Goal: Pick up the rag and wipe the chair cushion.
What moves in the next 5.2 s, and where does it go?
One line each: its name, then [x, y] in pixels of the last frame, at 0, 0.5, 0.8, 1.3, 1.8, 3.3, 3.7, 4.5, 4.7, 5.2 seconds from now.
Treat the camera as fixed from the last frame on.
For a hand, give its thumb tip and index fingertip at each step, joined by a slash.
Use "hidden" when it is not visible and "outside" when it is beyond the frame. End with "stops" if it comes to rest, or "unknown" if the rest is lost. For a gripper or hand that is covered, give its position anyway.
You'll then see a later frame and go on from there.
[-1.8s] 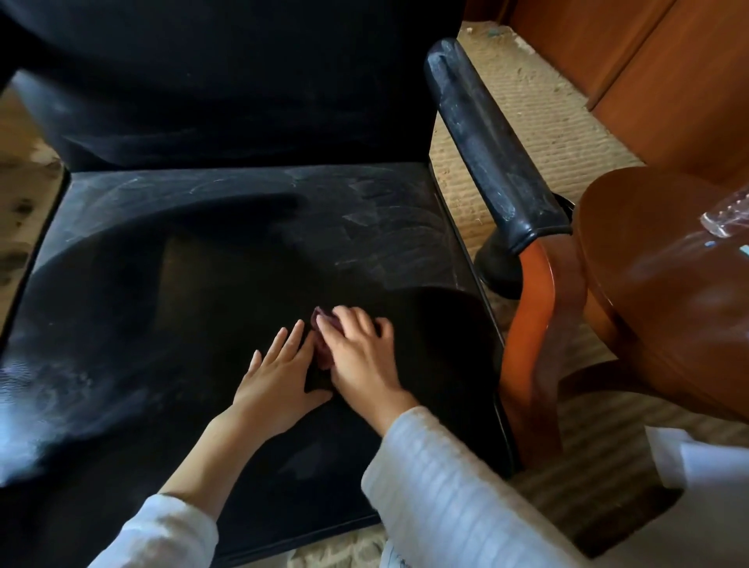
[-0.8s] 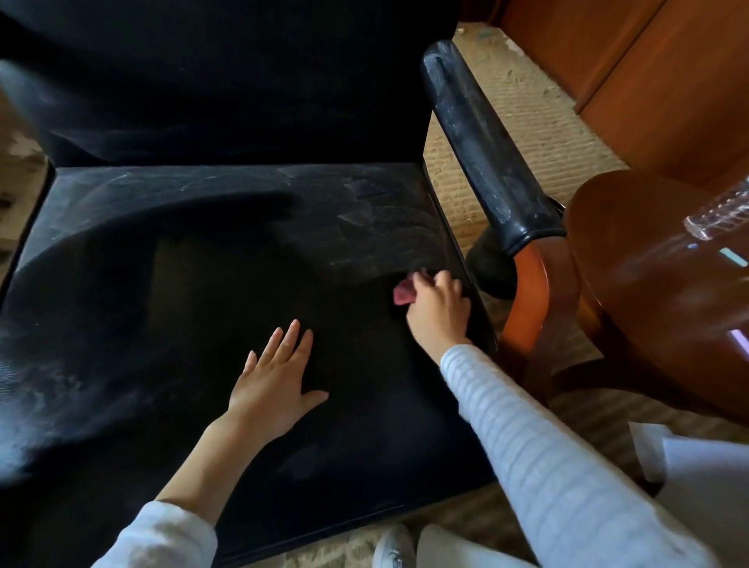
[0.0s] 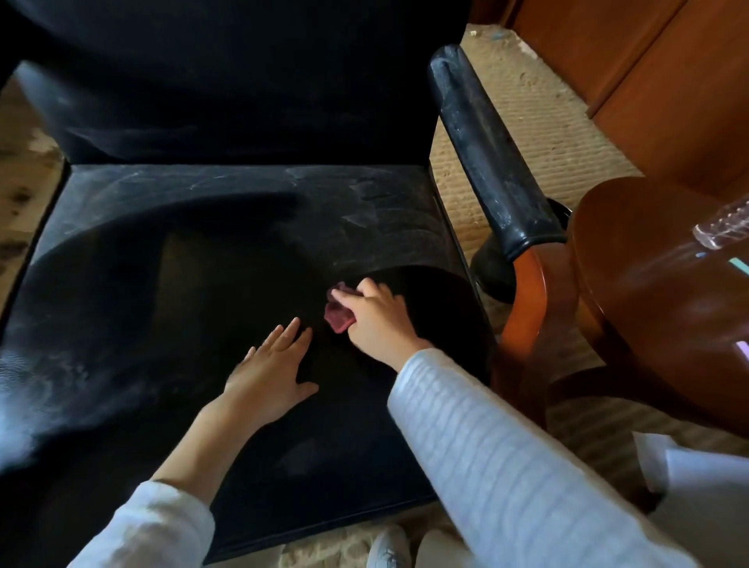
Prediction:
maroon rag: [339, 310] [400, 280] [337, 303] [385, 268] [408, 256] [279, 288] [377, 240] [302, 275] [325, 294] [281, 226]
left hand: [320, 382]/[311, 319] [317, 372]/[294, 296] [317, 373]/[294, 296] [316, 372]/[294, 297] [317, 372]/[294, 296] [312, 358]/[301, 296] [302, 333]/[271, 269] [302, 336]/[274, 276] stops
right hand: [352, 317]/[333, 285] [406, 284]/[413, 266] [348, 305]/[340, 276] [392, 274]/[400, 254] [418, 267]/[423, 245] [284, 295]/[280, 265] [394, 247]/[381, 221] [330, 284]/[308, 265] [357, 314]/[329, 289] [295, 220]/[283, 208]

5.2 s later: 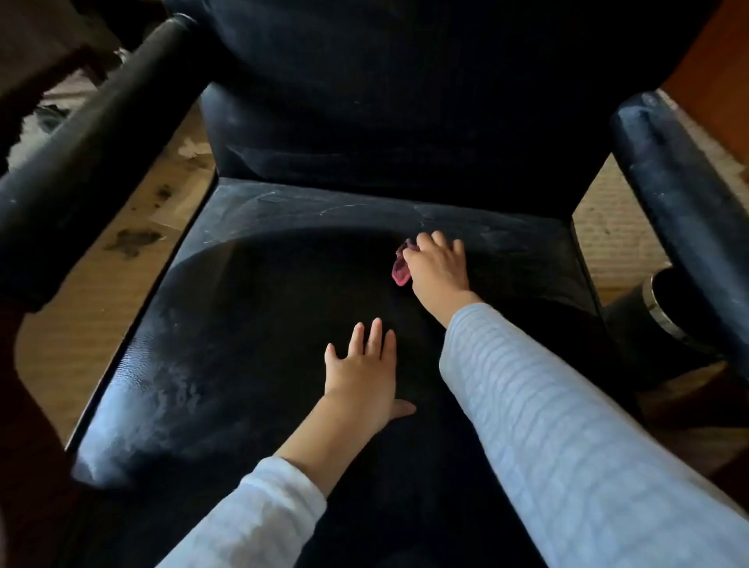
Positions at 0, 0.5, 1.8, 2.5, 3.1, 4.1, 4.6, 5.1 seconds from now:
maroon rag: [403, 266] [472, 341] [475, 312] [438, 279] [447, 277] [488, 296] [483, 286] [477, 275]
left hand: [411, 401]/[390, 323] [411, 403]/[393, 322] [440, 351]/[431, 289] [434, 365]/[430, 300] [445, 360]/[432, 298] [464, 361]/[444, 293] stops
right hand: [420, 263]/[407, 247] [494, 346]/[470, 314] [498, 319]/[475, 287] [461, 280]/[441, 256] [465, 270]/[458, 256] [493, 317]/[477, 287] [571, 304]/[582, 296] [486, 297]/[467, 267]

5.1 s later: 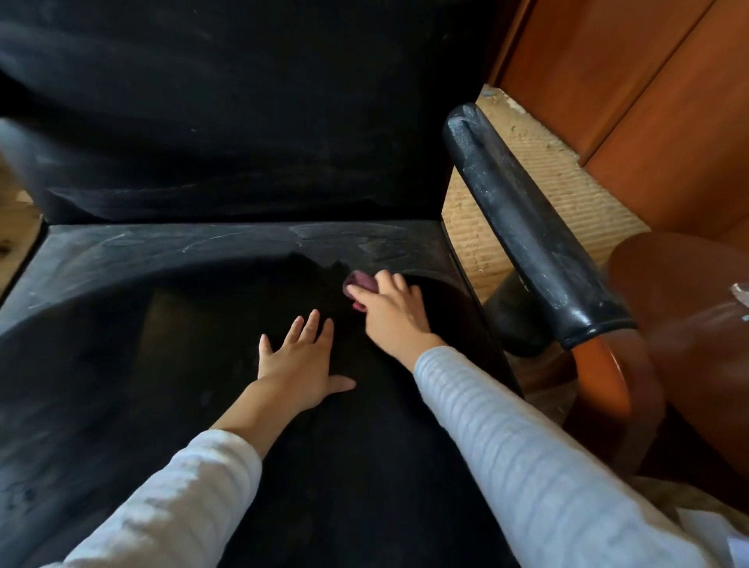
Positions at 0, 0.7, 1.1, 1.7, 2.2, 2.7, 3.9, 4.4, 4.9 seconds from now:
maroon rag: [359, 287] [471, 305] [446, 260] [425, 278] [439, 247] [370, 282] [344, 265] [416, 245] [334, 258]
left hand: [353, 378]/[330, 312] [351, 381]/[334, 312] [343, 366]/[342, 301] [341, 368]/[335, 302] [338, 365]/[339, 299] [339, 367]/[335, 298] stops
right hand: [370, 307]/[349, 280] [467, 316]/[468, 308] [454, 261]/[456, 255] [421, 289]/[420, 279] [445, 253]/[444, 242] [369, 302]/[367, 272] [347, 282]/[334, 261] [418, 257]/[417, 248] [345, 275]/[320, 254]

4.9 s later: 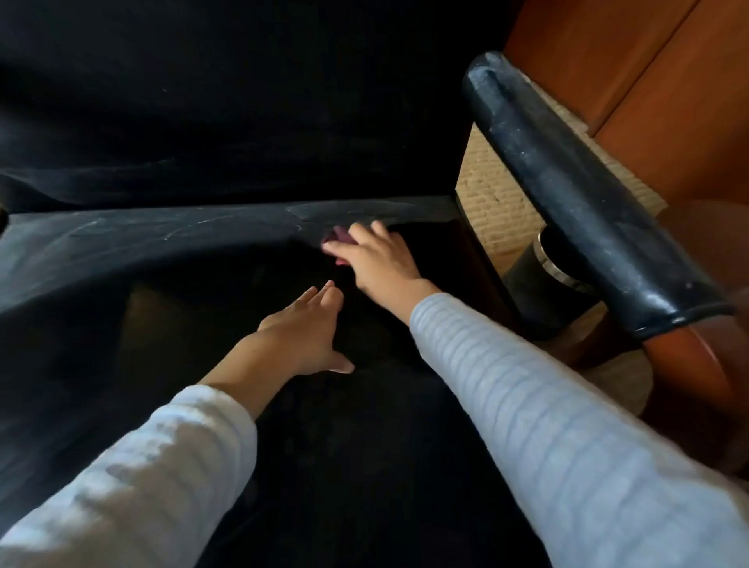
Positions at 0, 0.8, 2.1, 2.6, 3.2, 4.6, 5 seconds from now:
maroon rag: [339, 241] [314, 261] [414, 203] [300, 245] [356, 202] [346, 212] [304, 236]
left hand: [353, 368]/[339, 282] [354, 370]/[340, 283] [327, 324]/[347, 285] [326, 327]/[341, 291] [340, 330]/[330, 252] [341, 306]/[325, 251] [323, 234]/[309, 237]
right hand: [353, 260]/[324, 237] [320, 263]/[310, 257] [413, 203]/[413, 201] [316, 246]/[291, 235] [379, 209]/[347, 185] [358, 217]/[344, 196] [296, 252]/[320, 234]

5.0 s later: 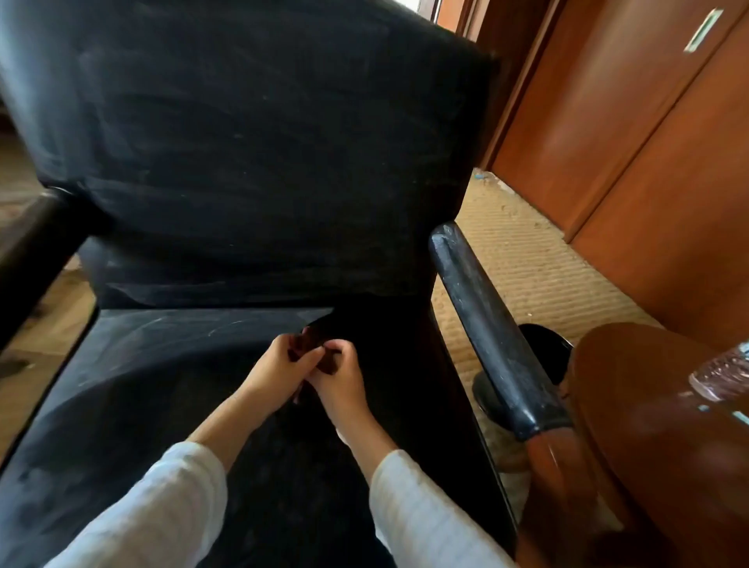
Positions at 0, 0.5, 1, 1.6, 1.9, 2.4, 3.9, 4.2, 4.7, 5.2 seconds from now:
maroon rag: [309, 349] [298, 416] [326, 558] [302, 440] [346, 334] [334, 321] [231, 342] [317, 312] [183, 357] [303, 313]
left hand: [321, 350]/[312, 350] [210, 366]/[229, 358] [303, 482]/[318, 503] [274, 411]/[285, 400] [263, 396]/[248, 353] [247, 407]/[235, 359] [246, 405]/[233, 359] [244, 405]/[233, 358] [232, 409]/[231, 362] [197, 426]/[198, 375]
right hand: [302, 359]/[320, 347] [360, 420]/[359, 407] [355, 487]/[349, 460] [301, 415]/[304, 406] [348, 331]/[351, 324] [334, 331]/[339, 316] [269, 355]/[234, 329] [339, 327]/[321, 300] [224, 360]/[181, 344] [310, 327]/[303, 304]

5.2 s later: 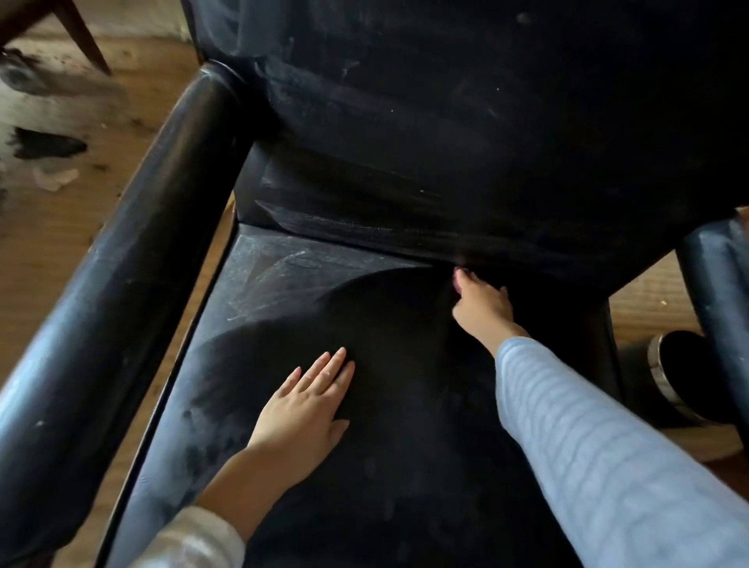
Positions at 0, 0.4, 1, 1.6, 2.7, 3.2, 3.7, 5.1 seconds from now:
maroon rag: [458, 279] [270, 293] [438, 277] [187, 387] [176, 403] [271, 267] [245, 530] [209, 300]
left hand: [350, 406]/[353, 346] [350, 409]/[353, 354] [345, 410]/[345, 351] [264, 491]/[291, 461] [269, 462]/[232, 408] [257, 463]/[229, 402] [160, 458]/[154, 414] [235, 376]/[208, 322]
right hand: [465, 302]/[456, 266] [296, 317]/[263, 292] [451, 305]/[436, 263] [236, 386]/[174, 376] [215, 391]/[151, 385] [301, 297]/[265, 260] outside [218, 318]/[213, 299]

